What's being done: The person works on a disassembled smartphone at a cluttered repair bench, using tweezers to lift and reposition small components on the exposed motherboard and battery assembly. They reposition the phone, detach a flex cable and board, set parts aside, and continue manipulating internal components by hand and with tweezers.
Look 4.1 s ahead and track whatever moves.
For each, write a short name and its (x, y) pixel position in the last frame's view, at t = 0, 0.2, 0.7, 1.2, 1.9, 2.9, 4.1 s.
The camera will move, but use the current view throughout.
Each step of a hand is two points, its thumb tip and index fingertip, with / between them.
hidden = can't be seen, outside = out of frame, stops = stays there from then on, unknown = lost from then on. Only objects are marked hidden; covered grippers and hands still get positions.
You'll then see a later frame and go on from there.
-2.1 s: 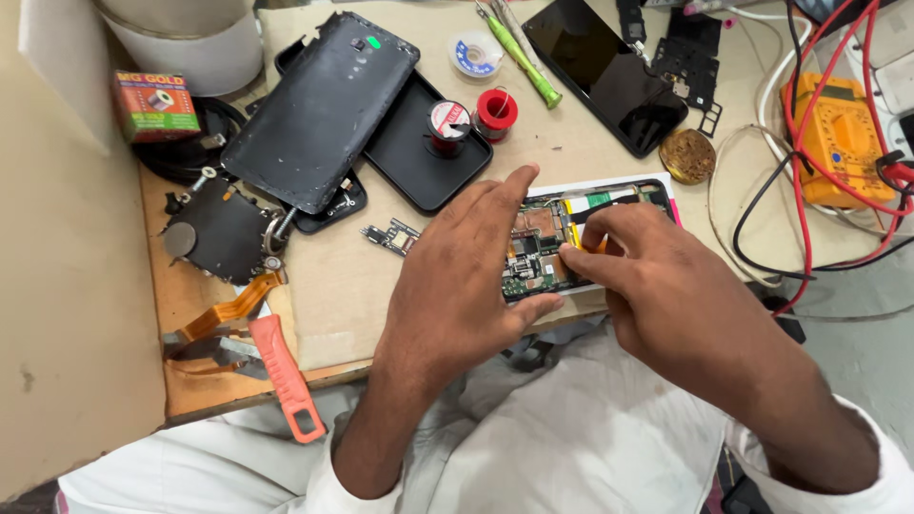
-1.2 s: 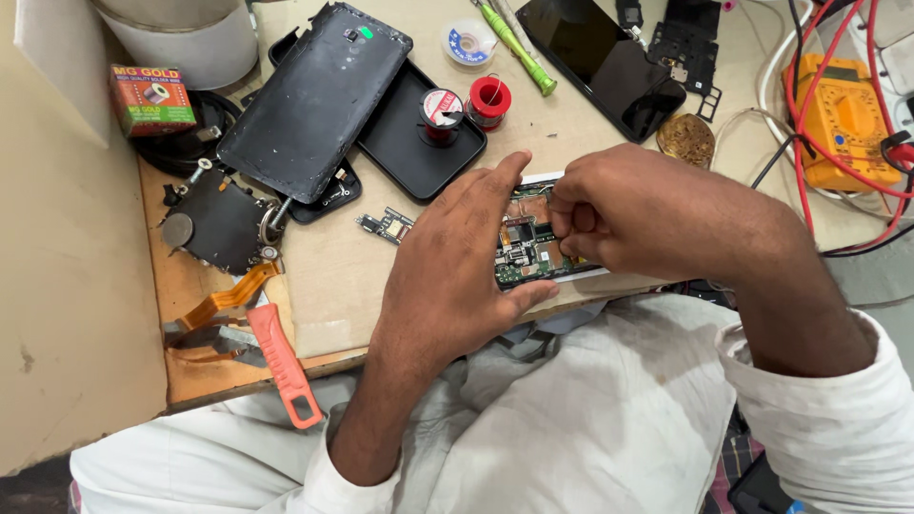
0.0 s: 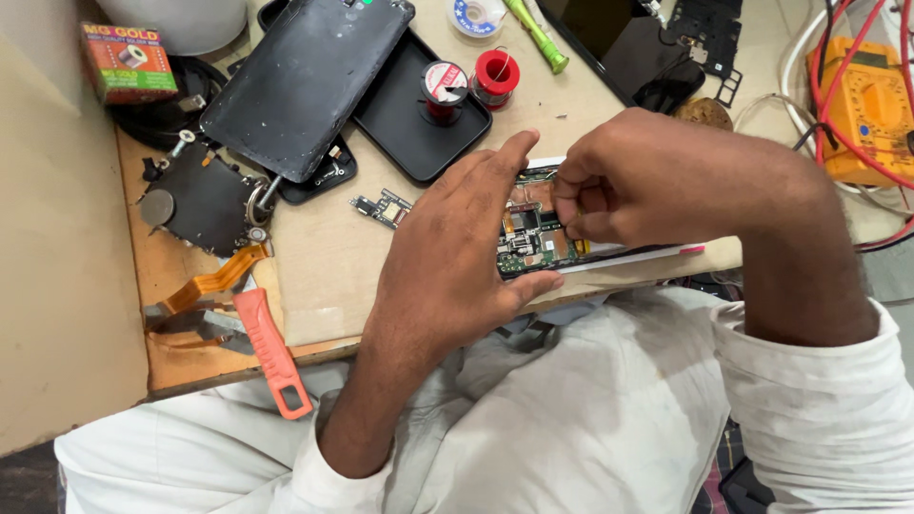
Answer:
left hand: (557, 287)/(525, 132) (556, 290)/(526, 134) (555, 289)/(522, 133) (549, 294)/(524, 129) (549, 291)/(521, 127) (564, 281)/(555, 193) (563, 285)/(553, 193)
right hand: (582, 237)/(584, 222) (580, 236)/(583, 219) (585, 237)/(578, 221) (622, 289)/(573, 227) (597, 288)/(569, 226) (625, 272)/(652, 187) (692, 199)/(736, 137)

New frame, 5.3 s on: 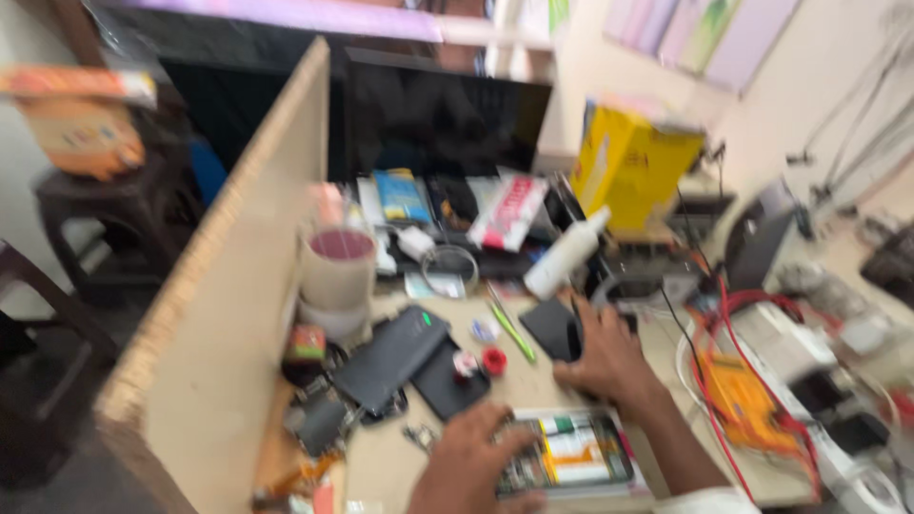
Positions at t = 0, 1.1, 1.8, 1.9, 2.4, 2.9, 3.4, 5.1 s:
disassembled smartphone with exposed battery: (560, 451) (562, 460) (565, 462) (566, 463) (565, 468) stops
black phone with cracked screen: (557, 328) (483, 290) (427, 332) stops
left hand: (527, 479)/(531, 432) outside/(539, 445) outside/(523, 400) outside/(523, 401) outside/(522, 408) outside/(515, 410) outside/(495, 410) outside/(497, 407)
right hand: (560, 370)/(582, 296) (508, 325)/(499, 257) (551, 288)/(549, 277) (595, 312)/(588, 301) (679, 422)/(675, 407) outside outside (533, 281)/(550, 290)

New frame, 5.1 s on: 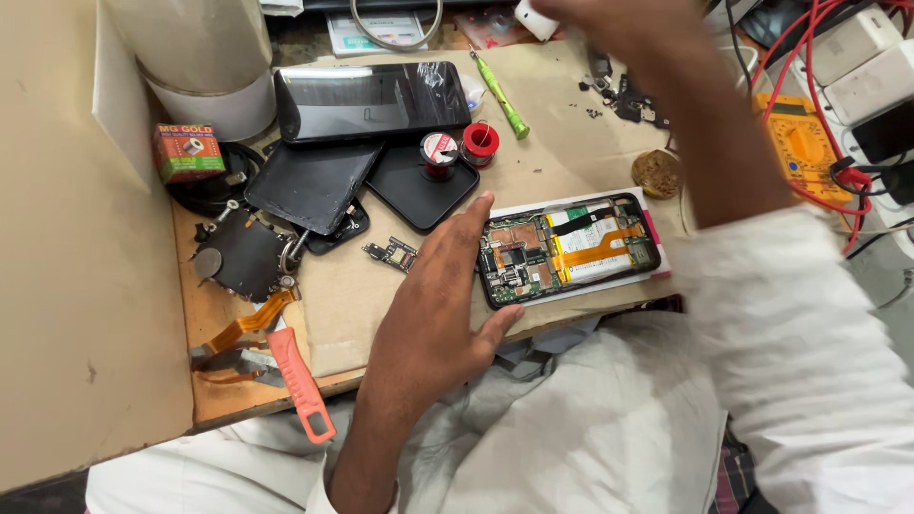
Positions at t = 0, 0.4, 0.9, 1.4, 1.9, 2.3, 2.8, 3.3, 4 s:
disassembled smartphone with exposed battery: (567, 251) (569, 252) (568, 255) (569, 257) (561, 249) (540, 200) (556, 230) (563, 252) (552, 237)
metal tweezers: hidden (672, 191) (629, 196) (620, 199) (599, 201) (570, 183) (569, 181) (605, 192) (590, 188)
left hand: (520, 317)/(484, 189) (521, 316)/(487, 201) (519, 317)/(485, 201) (522, 318)/(487, 202) (510, 313)/(476, 218) (506, 180)/(511, 152) (485, 228)/(492, 172) (514, 307)/(481, 202) (469, 230)/(482, 183)
right hand: outside/(548, 9) (652, 213)/(652, 210) (626, 217)/(622, 197) (630, 218)/(624, 200) (606, 219)/(609, 203) (595, 193)/(598, 172) (602, 201)/(608, 190) (616, 214)/(613, 202) (607, 210)/(613, 197)

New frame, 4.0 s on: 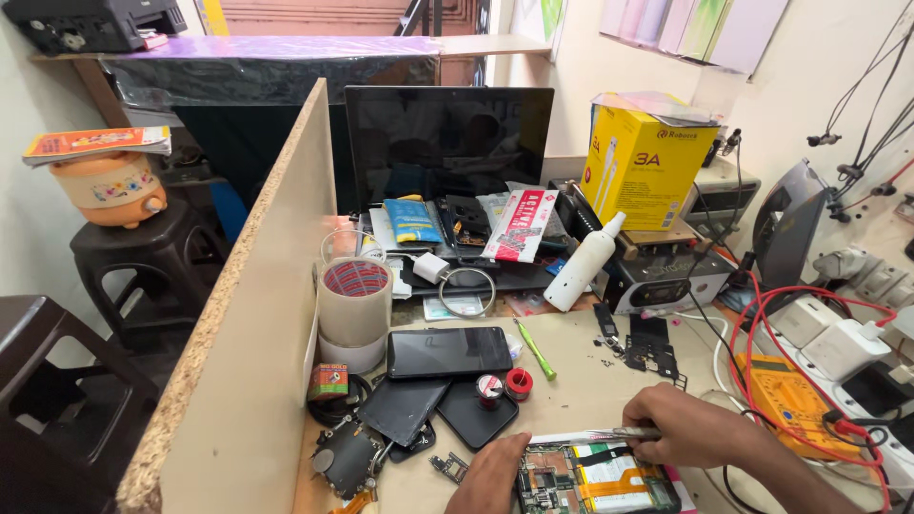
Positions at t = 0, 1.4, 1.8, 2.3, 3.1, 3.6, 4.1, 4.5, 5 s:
disassembled smartphone with exposed battery: (594, 480) (596, 491) (604, 499) stops
metal tweezers: (621, 433) (637, 494) outside outside (624, 504) (625, 511) outside outside outside
left hand: (517, 465)/(527, 421) outside/(532, 446) outside/(537, 455) outside/(538, 457) outside/(538, 457) outside/(539, 459) stops
right hand: (642, 455)/(646, 443) (628, 512)/(622, 481) outside outside outside/(618, 488) outside/(620, 498) outside/(617, 505) outside/(600, 498) outside/(599, 503)

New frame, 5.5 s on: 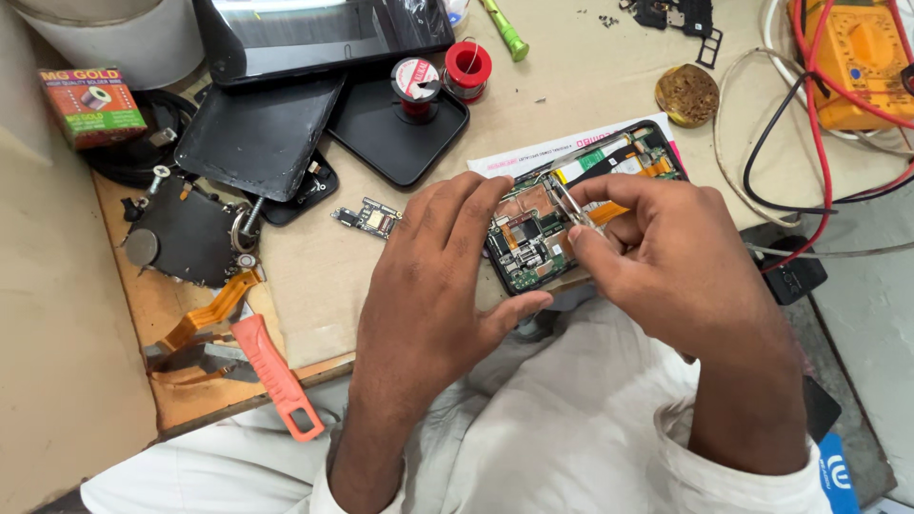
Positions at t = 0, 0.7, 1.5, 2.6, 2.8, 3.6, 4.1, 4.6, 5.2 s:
metal tweezers: (576, 214) (573, 231) (559, 163) (618, 137) (569, 158) (648, 162) (545, 208) stops
left hand: (547, 307)/(494, 176) (546, 306)/(494, 178) (548, 304)/(490, 172) (549, 304)/(492, 169) (552, 306)/(492, 167) (552, 308)/(492, 157) (527, 302)/(477, 192) (483, 149)/(501, 117) (543, 295)/(488, 156)
right hand: (569, 237)/(568, 204) (560, 244)/(567, 204) (579, 189)/(562, 169) (603, 181)/(593, 157) (562, 202)/(561, 162) (622, 195)/(602, 175) (582, 241)/(575, 223) (549, 154)/(547, 157) (578, 239)/(549, 208)

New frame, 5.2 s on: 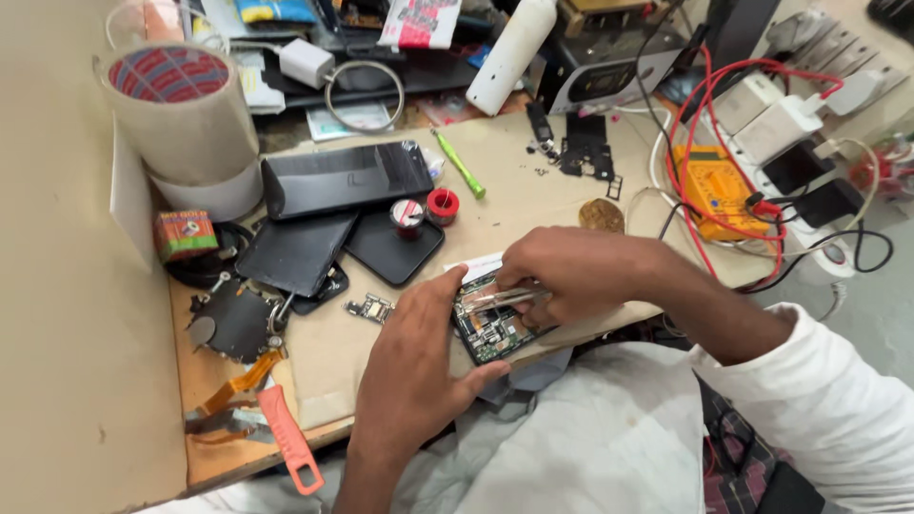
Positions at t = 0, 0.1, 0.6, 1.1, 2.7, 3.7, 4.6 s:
disassembled smartphone with exposed battery: (526, 306) (524, 305) (535, 302) (534, 297) (525, 365) (537, 295) (552, 329)
metal tweezers: (503, 298) (508, 297) (585, 237) (622, 262) (644, 329) (613, 323) (658, 301)
flat white and pink package: (526, 290) (526, 290) (526, 290) (526, 290) (526, 290) (534, 286) (533, 335)
left hand: (506, 369)/(457, 264) (506, 370)/(457, 264) (526, 385)/(513, 316) (526, 374)/(521, 316) outside (528, 392)/(476, 275) (527, 425)/(486, 349)
right hand: (531, 324)/(508, 302) (534, 323)/(509, 302) (579, 276)/(561, 269) (607, 289)/(595, 274) (605, 324)/(615, 301) (582, 317)/(595, 287) (612, 340)/(566, 294)

